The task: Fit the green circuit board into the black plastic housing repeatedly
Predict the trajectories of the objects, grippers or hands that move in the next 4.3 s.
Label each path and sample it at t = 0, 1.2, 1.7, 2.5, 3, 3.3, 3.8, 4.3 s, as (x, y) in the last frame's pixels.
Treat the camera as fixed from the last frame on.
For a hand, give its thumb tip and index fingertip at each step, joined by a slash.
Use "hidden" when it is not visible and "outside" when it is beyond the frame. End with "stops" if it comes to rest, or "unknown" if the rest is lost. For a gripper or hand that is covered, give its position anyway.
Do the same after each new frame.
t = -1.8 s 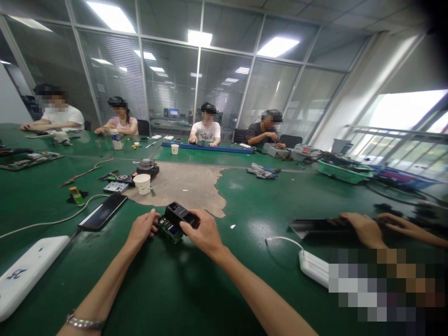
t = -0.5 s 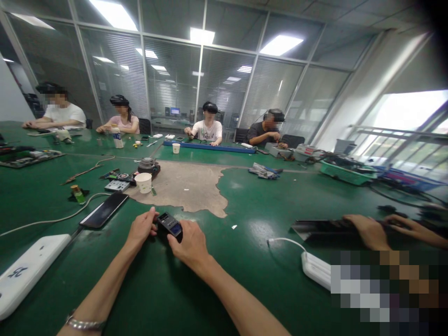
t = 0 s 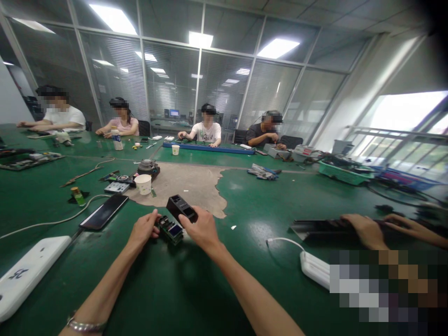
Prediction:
black plastic housing: (182, 210) (200, 225) (185, 219) (169, 225) (170, 229) (171, 227) (199, 218) (201, 226)
right hand: (184, 216)/(187, 214) (203, 232)/(207, 222) (188, 226)/(192, 219) (170, 232)/(177, 222) (169, 239)/(179, 225) (171, 234)/(177, 227) (203, 223)/(204, 215) (207, 233)/(211, 216)

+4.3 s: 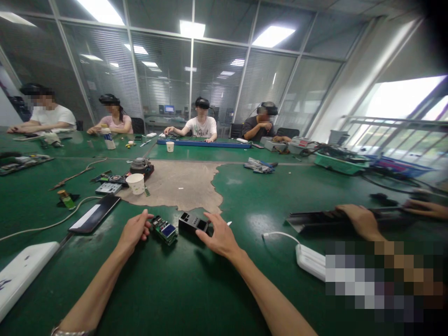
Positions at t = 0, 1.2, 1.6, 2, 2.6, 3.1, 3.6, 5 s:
black plastic housing: (195, 225) (160, 221) (161, 229) (164, 229) (190, 216) (195, 227) (197, 225) (162, 226)
right hand: (200, 231)/(205, 214) (160, 231)/(168, 219) (160, 241)/(171, 224) (164, 240)/(171, 228) (193, 220)/(195, 212) (200, 234)/(203, 216) (201, 230)/(202, 220) (163, 235)/(167, 220)

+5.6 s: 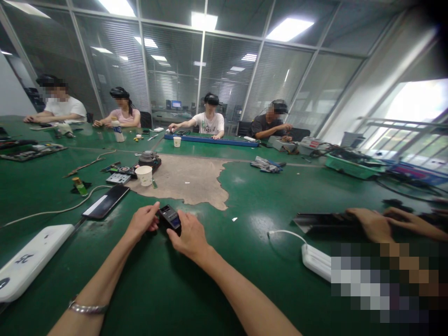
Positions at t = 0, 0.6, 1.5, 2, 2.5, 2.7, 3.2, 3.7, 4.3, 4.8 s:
black plastic housing: (170, 219) (198, 207) (205, 219) (183, 211) (169, 213) (169, 219) (172, 220) (180, 206) (206, 220) (207, 220)
right hand: (171, 231)/(177, 215) (201, 212)/(202, 201) (207, 224)/(209, 214) (184, 217)/(188, 211) (171, 219)/(177, 212) (169, 228)/(178, 218) (172, 227)/(179, 221) (181, 212)/(184, 208) (212, 226)/(211, 215) (210, 225)/(212, 214)

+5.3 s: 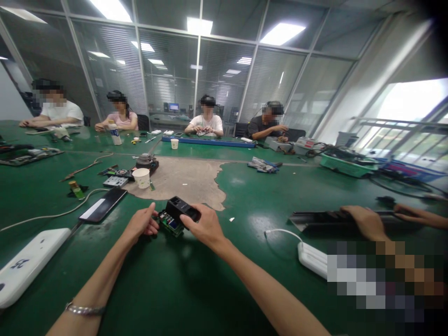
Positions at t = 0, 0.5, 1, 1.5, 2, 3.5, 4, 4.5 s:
black plastic housing: (183, 211) (165, 216) (169, 222) (170, 221) (196, 206) (192, 211) (170, 213) (170, 221)
right hand: (185, 216)/(188, 211) (166, 220)/(175, 214) (172, 231)/(175, 218) (171, 230)/(177, 217) (201, 210)/(201, 201) (196, 214)/(196, 205) (173, 218)/(176, 206) (172, 230)/(178, 213)

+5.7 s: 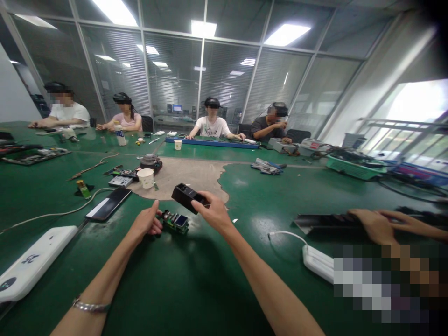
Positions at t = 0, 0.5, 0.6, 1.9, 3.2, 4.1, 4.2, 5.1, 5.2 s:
black plastic housing: (190, 198) (212, 217) (212, 221) (175, 211) (174, 221) (207, 207) (212, 212) (214, 222) (214, 221)
right hand: (194, 203)/(195, 195) (218, 222)/(216, 212) (219, 225)/(216, 213) (176, 217)/(180, 207) (177, 228)/(180, 214) (211, 210)/(211, 203) (216, 216)/(215, 208) (218, 228)/(218, 211) (218, 228)/(217, 216)

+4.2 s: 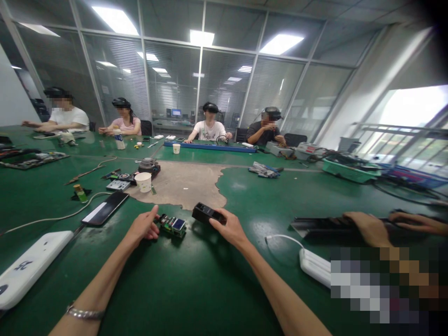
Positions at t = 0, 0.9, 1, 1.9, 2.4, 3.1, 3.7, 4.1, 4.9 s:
black plastic housing: (209, 216) (211, 226) (211, 225) (167, 218) (171, 228) (175, 226) (197, 204) (206, 222) (187, 211)
right hand: (213, 220)/(212, 212) (215, 232)/(215, 214) (215, 232)/(214, 220) (169, 223)/(173, 214) (174, 234)/(178, 216) (174, 236)/(183, 218) (199, 210)/(201, 202) (213, 228)/(212, 215) (190, 215)/(192, 210)

